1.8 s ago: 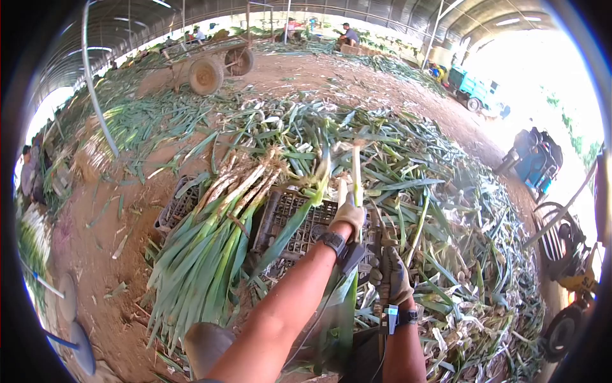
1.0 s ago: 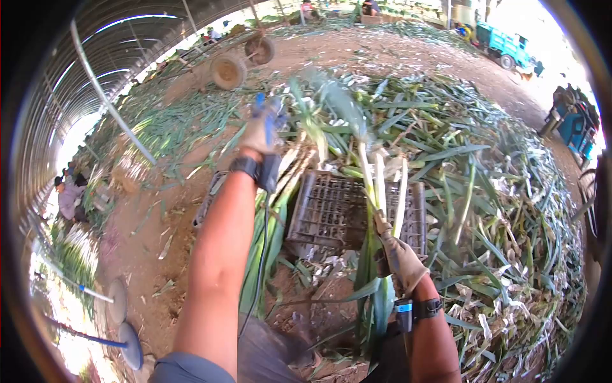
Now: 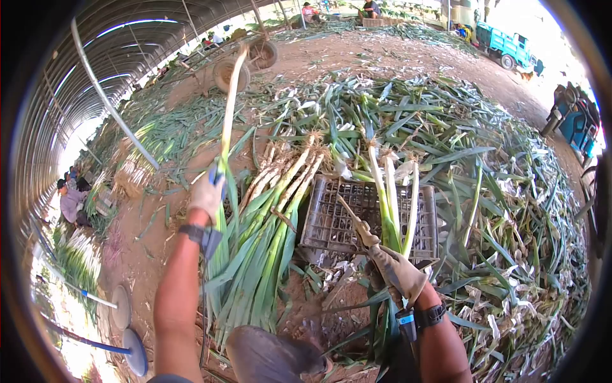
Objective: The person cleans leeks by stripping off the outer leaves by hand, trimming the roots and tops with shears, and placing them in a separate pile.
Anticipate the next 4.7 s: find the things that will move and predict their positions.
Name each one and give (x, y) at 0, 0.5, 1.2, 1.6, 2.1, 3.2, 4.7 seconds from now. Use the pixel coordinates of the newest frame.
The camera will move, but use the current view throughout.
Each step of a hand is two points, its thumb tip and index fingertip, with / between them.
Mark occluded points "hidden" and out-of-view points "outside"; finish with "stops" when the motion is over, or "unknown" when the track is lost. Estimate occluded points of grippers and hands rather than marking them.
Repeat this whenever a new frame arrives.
narrow metal trimming tool: (366, 235) (349, 247) (357, 240) (354, 236) (361, 230) (367, 232) (339, 249)
long leek: (221, 172) (309, 205) (330, 246) (334, 279) (330, 278) (365, 221) (365, 221)
thick leek: hidden hidden hidden (289, 209) (289, 209) (285, 223) (309, 213)
left hand: (224, 177)/(217, 171) (311, 214)/(305, 200) (331, 254)/(327, 230) (335, 294)/(328, 265) (330, 303)/(324, 279) (287, 244)/(275, 231) (313, 227)/(302, 209)
right hand: (377, 246)/(368, 261) (353, 260)/(349, 255) (359, 253)/(365, 254) (355, 246)/(363, 248) (360, 239)/(364, 240) (372, 240)/(366, 254) (345, 266)/(342, 268)

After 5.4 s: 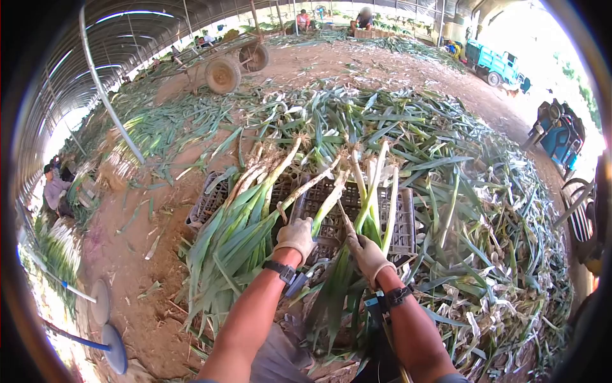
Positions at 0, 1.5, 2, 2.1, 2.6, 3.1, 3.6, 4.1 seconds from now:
narrow metal trimming tool: (350, 233) (394, 229) (332, 240) (326, 245) (313, 246) (330, 236) (321, 277) (322, 273)
thick leek: (314, 226) (349, 212) (344, 230) stops
slender leek: (274, 217) (274, 217) (264, 224) (265, 223) (286, 216) (297, 229) (292, 239) (305, 237)
left hand: (315, 240)/(308, 225) (358, 214)/(345, 200) (267, 224)/(263, 215) (270, 227)/(265, 217) (288, 217)/(287, 215) (302, 239)/(296, 225) (299, 250)/(293, 230) (311, 248)/(307, 225)
right hand: (351, 237)/(353, 240) (397, 231)/(382, 243) (341, 245)/(340, 265) (331, 251)/(334, 269) (315, 254)/(315, 260) (329, 244)/(330, 246) (325, 290)/(325, 287) (319, 287)/(323, 288)

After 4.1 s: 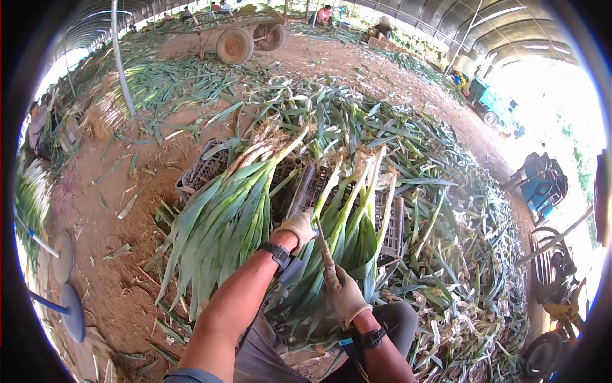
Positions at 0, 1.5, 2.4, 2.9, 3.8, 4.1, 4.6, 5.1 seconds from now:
narrow metal trimming tool: (328, 259) (338, 236) (331, 196) (370, 217) (364, 231) (362, 229) (358, 233) (362, 228)
slender leek: (312, 222) (312, 233) (305, 241) (323, 229) (344, 211) stops
stripped leek leaf: hidden hidden hidden hidden (318, 201) (322, 208) (326, 208) (324, 124)
left hand: (312, 234)/(310, 211) (314, 244)/(310, 226) (303, 256)/(303, 239) (323, 239)/(326, 222) (335, 220)/(324, 209) (324, 226)/(313, 215) (332, 217)/(322, 214) (283, 127)/(280, 131)
right hand: (326, 272)/(324, 275) (338, 242)/(339, 242) (327, 200)/(331, 211) (375, 221)/(365, 240) (368, 229)/(355, 244) (367, 229)/(356, 242) (359, 239)/(358, 248) (362, 236)/(358, 245)

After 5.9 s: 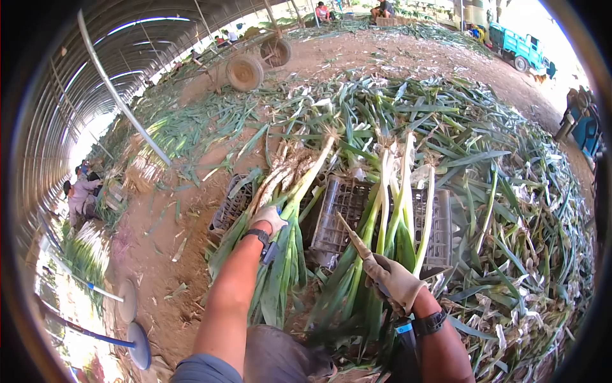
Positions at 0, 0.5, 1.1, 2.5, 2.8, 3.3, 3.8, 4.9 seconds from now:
narrow metal trimming tool: (361, 249) (362, 236) (364, 264) (372, 233) (358, 233) (363, 234) (424, 233) (371, 239)
large leek with roots: (288, 209) (327, 186) (319, 199) (339, 286) (327, 296) (327, 300) (367, 248) (394, 233)
left hand: (287, 226)/(277, 214) (333, 191)/(325, 179) (324, 207)/(320, 188) (339, 303)/(334, 280) (325, 307)/(325, 291) (322, 311)/(326, 304) (365, 273)/(364, 250) (292, 227)/(284, 221)
right hand: (365, 259)/(364, 265) (364, 251)/(358, 253) (365, 274)/(364, 278) (372, 242)/(382, 248) (359, 242)/(367, 244) (358, 237)/(363, 243) (418, 227)/(406, 237) (377, 249)/(373, 257)

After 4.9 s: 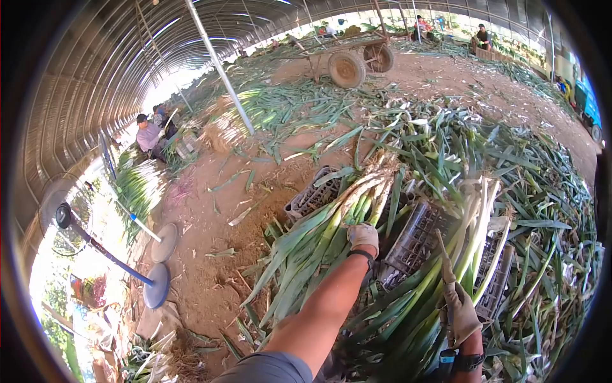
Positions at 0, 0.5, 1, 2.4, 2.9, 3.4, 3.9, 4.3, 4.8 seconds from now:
narrow metal trimming tool: (447, 271) (449, 272) (434, 296) (434, 264) (440, 262) (444, 264) (505, 279) (480, 270) (462, 259)
leafy leek: (370, 225) (398, 249) (419, 250) (389, 299) (379, 305) (379, 303) (474, 245) (467, 257) (467, 257)
left hand: (367, 234)/(362, 226) (397, 250)/(390, 239) (421, 257)/(415, 252) (391, 309)/(392, 303) (380, 313)/(384, 316) (380, 310)/(384, 315) (476, 246)/(476, 241) (346, 227)/(340, 223) (351, 215)/(345, 205)
right hand: (451, 282)/(441, 288) (455, 280)/(440, 288) (435, 311)/(438, 306) (432, 270)/(436, 278) (437, 266)/(437, 277) (447, 266)/(435, 281) (507, 280)/(498, 282) (484, 277)/(470, 290) (468, 269)/(450, 291)

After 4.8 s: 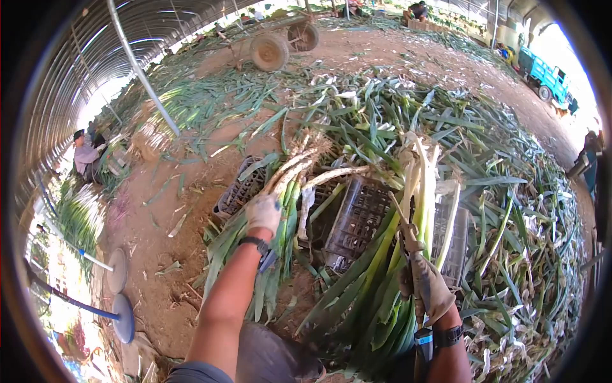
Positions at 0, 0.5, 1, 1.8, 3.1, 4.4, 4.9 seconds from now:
narrow metal trimming tool: (411, 239) (421, 233) (401, 239) (380, 248) (371, 256) (383, 208) (391, 235)
thin bent leek scrap: (331, 174) (346, 169) (369, 162) (369, 162) (369, 162) hidden hidden
curved leek: (275, 199) (275, 199) (275, 199) (258, 228) (337, 238) (341, 252) (357, 221)
left hand: (280, 205)/(273, 196) (337, 185)/(333, 184) (281, 220)/(273, 214) (267, 234)/(253, 223) (345, 248)/(330, 234) (355, 272)/(336, 235) (370, 234)/(350, 201)
right hand: (420, 250)/(404, 275) (433, 248)/(413, 271) (410, 252)/(394, 270) (390, 260)/(380, 284) (371, 263)/(373, 268) (378, 207)/(387, 215) (400, 240)/(391, 266)

